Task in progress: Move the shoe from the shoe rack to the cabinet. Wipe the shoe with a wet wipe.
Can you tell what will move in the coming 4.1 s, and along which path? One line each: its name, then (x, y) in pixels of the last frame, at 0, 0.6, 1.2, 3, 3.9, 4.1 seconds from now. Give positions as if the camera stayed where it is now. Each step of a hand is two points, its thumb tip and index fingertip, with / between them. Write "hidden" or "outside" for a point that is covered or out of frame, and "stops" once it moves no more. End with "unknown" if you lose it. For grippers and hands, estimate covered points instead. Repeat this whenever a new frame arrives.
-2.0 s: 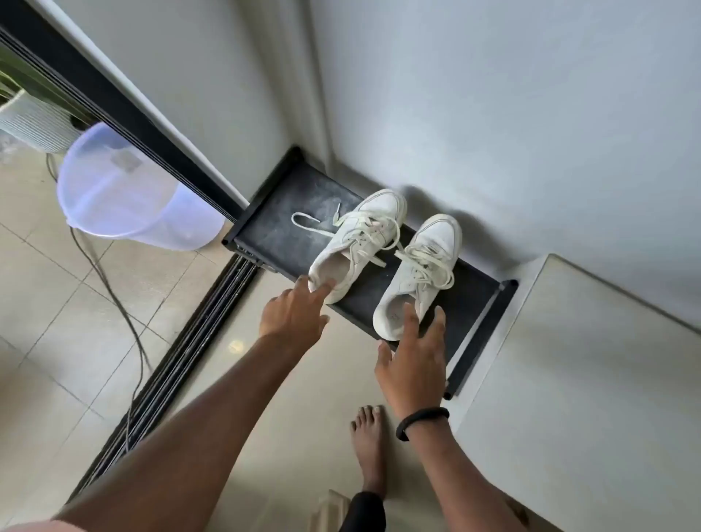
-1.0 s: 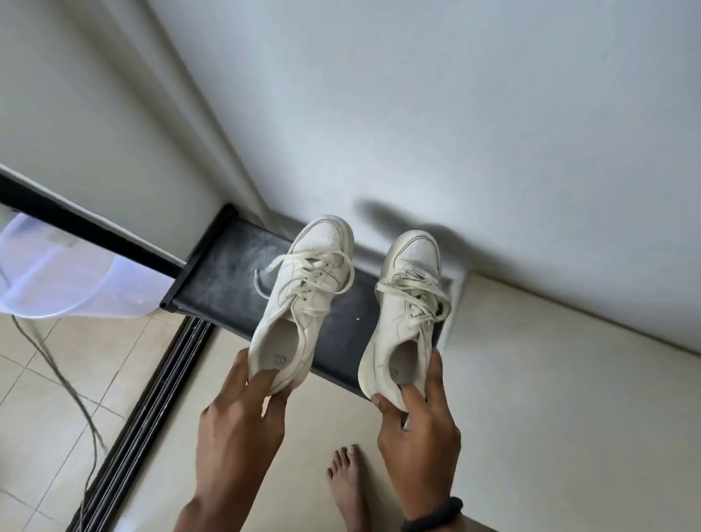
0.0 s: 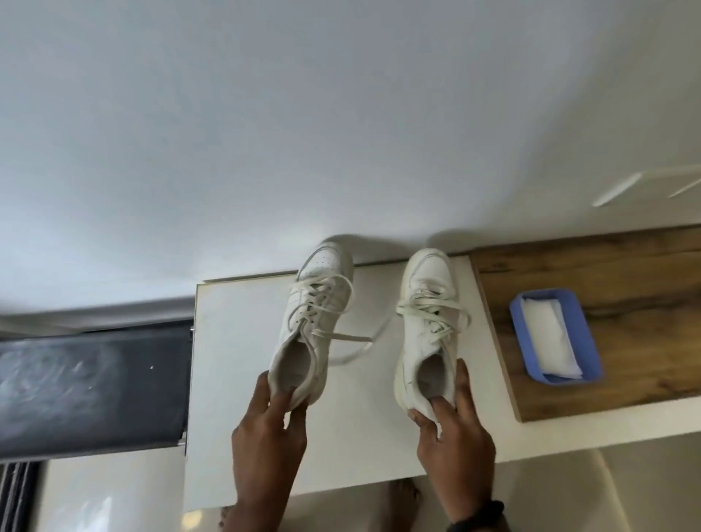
white sneaker: (313, 321) (293, 337) (294, 335) (297, 347) stops
white sneaker: (428, 330) (387, 333) (384, 327) (384, 341) stops
left hand: (303, 413)/(299, 395) (309, 419)/(307, 404) (314, 421)/(307, 406) (312, 389)/(255, 327) (571, 429)/(569, 374) (536, 370)/(560, 338)
right hand: (403, 430)/(416, 422) (380, 416)/(386, 411) (379, 413)/(386, 403) (326, 367)/(396, 320) (600, 433)/(675, 405) (618, 385)/(662, 363)

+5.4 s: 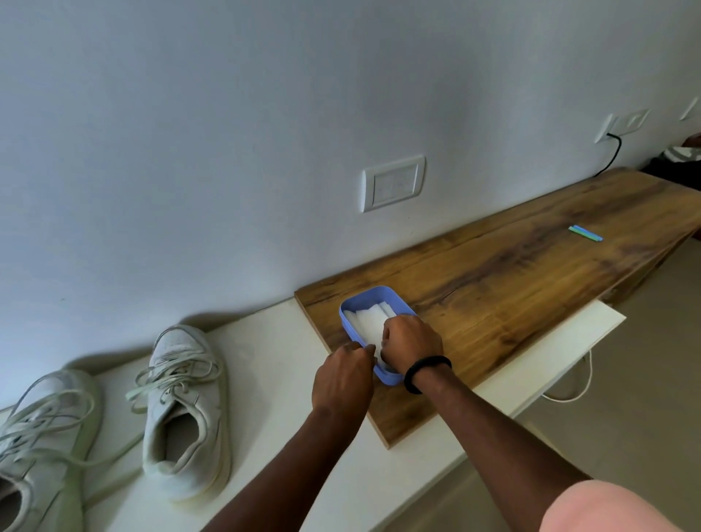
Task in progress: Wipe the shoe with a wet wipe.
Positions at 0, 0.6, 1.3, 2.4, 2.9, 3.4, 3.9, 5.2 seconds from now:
white sneaker: (185, 412) (185, 412) (185, 412) (185, 412) (185, 412) (178, 402) outside hidden
white wet wipe: (372, 325) (395, 295) (362, 306) outside (238, 488) (256, 462) hidden hidden
left hand: (377, 363)/(376, 342) (379, 363)/(376, 343) (341, 306)/(349, 311) outside (227, 453)/(188, 420) (198, 453)/(183, 462) unknown
right hand: (381, 338)/(388, 331) (407, 295)/(404, 301) (380, 285)/(367, 292) outside (256, 461)/(250, 454) (259, 460)/(262, 435) unknown

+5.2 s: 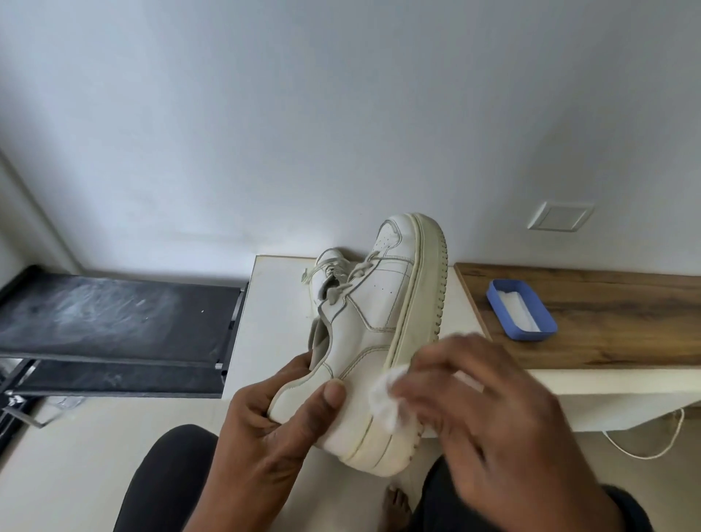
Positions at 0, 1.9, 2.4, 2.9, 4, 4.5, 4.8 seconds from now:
white sneaker: (372, 340) hidden (377, 358) (374, 355) (363, 353) (389, 333) (384, 363)
white wet wipe: (389, 397) (470, 251) (437, 291) (391, 365) (406, 362) (431, 299) (425, 303)
right hand: (410, 390)/(392, 385) (473, 251)/(468, 242) (446, 288)/(440, 279) (404, 366)/(394, 355) (404, 393)/(404, 341) (422, 374)/(440, 286) (418, 379)/(426, 285)

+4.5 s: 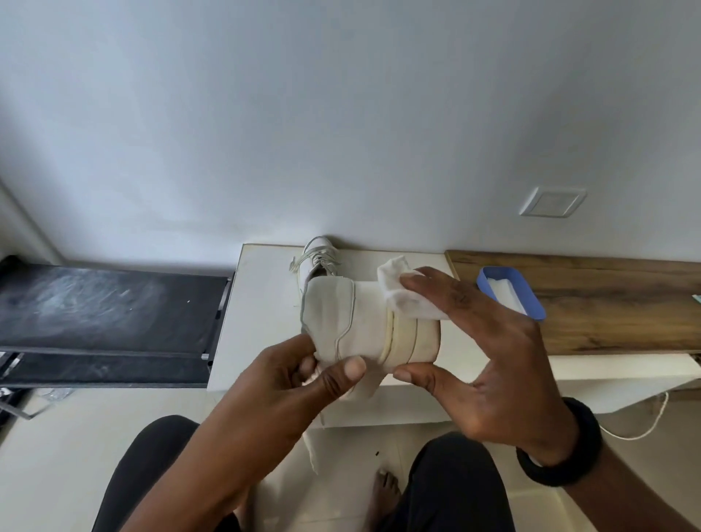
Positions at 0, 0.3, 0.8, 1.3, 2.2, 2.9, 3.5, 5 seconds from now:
white sneaker: (364, 326) (359, 356) (357, 376) (358, 380) (368, 374) (347, 399) (336, 379) (315, 352)
white wet wipe: (405, 291) (399, 295) (400, 309) (395, 314) (405, 285) (376, 337) (345, 372) (349, 394)
left hand: (371, 362)/(365, 355) (353, 360)/(358, 354) (347, 343)/(335, 361) (356, 345)/(331, 371) (364, 330)/(321, 364) (348, 278)/(333, 318) (327, 249)/(305, 298) (269, 265)/(277, 270)
right hand: (396, 367)/(414, 277) (391, 373)/(401, 275) (417, 325)/(406, 309) (414, 321)/(406, 314) (413, 289)/(400, 277) (395, 347)/(383, 325) (360, 380)/(350, 367) (363, 404)/(355, 388)

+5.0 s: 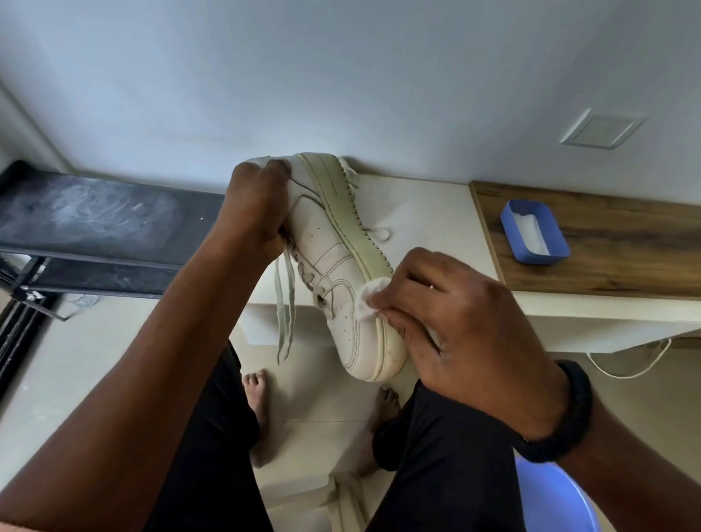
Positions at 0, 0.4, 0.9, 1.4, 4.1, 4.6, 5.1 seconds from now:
white sneaker: (334, 263) (337, 267) (334, 264) (329, 262) hidden hidden (404, 237)
white wet wipe: (371, 298) (383, 296) (398, 274) (398, 253) (343, 197) (379, 210) (462, 214)
left hand: (288, 167)/(297, 172) (281, 178)/(288, 180) (259, 209)/(268, 210) (254, 240)/(265, 238) unknown
right hand: (386, 309)/(378, 294) (400, 309)/(392, 293) (413, 289)/(402, 272) (419, 271)/(406, 250) (346, 215)/(340, 204) (384, 209)/(379, 189) (446, 219)/(461, 180)

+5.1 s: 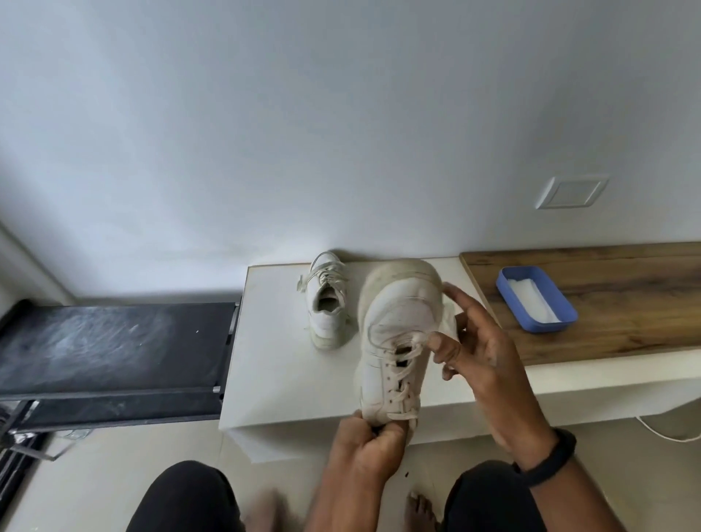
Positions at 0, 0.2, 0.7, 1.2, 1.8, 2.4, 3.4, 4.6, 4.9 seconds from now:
white sneaker: (328, 299) (328, 299) (328, 299) (328, 299) (328, 299) (329, 283) (299, 431) (296, 494) (313, 491)
white sneaker: (396, 340) (431, 333) (426, 286) (419, 284) (421, 302) stops
white wet wipe: (447, 325) (482, 313) (460, 274) (440, 270) (438, 267) (415, 308) (397, 396) (430, 438) (418, 417)
left hand: (387, 399)/(385, 370) (410, 385)/(417, 369) (426, 316)/(429, 309) (347, 302)/(357, 298) (397, 270)/(400, 264) (346, 314)/(328, 320) (268, 402)/(286, 411) (265, 486)/(285, 452) (280, 498)/(304, 476)
right hand: (430, 336)/(439, 287) (444, 317)/(453, 305) (433, 265)/(437, 270) (425, 273)/(434, 273) (426, 269)/(434, 279) (407, 309)/(407, 313) (412, 404)/(385, 390) (432, 420)/(412, 419) (426, 397)/(402, 397)

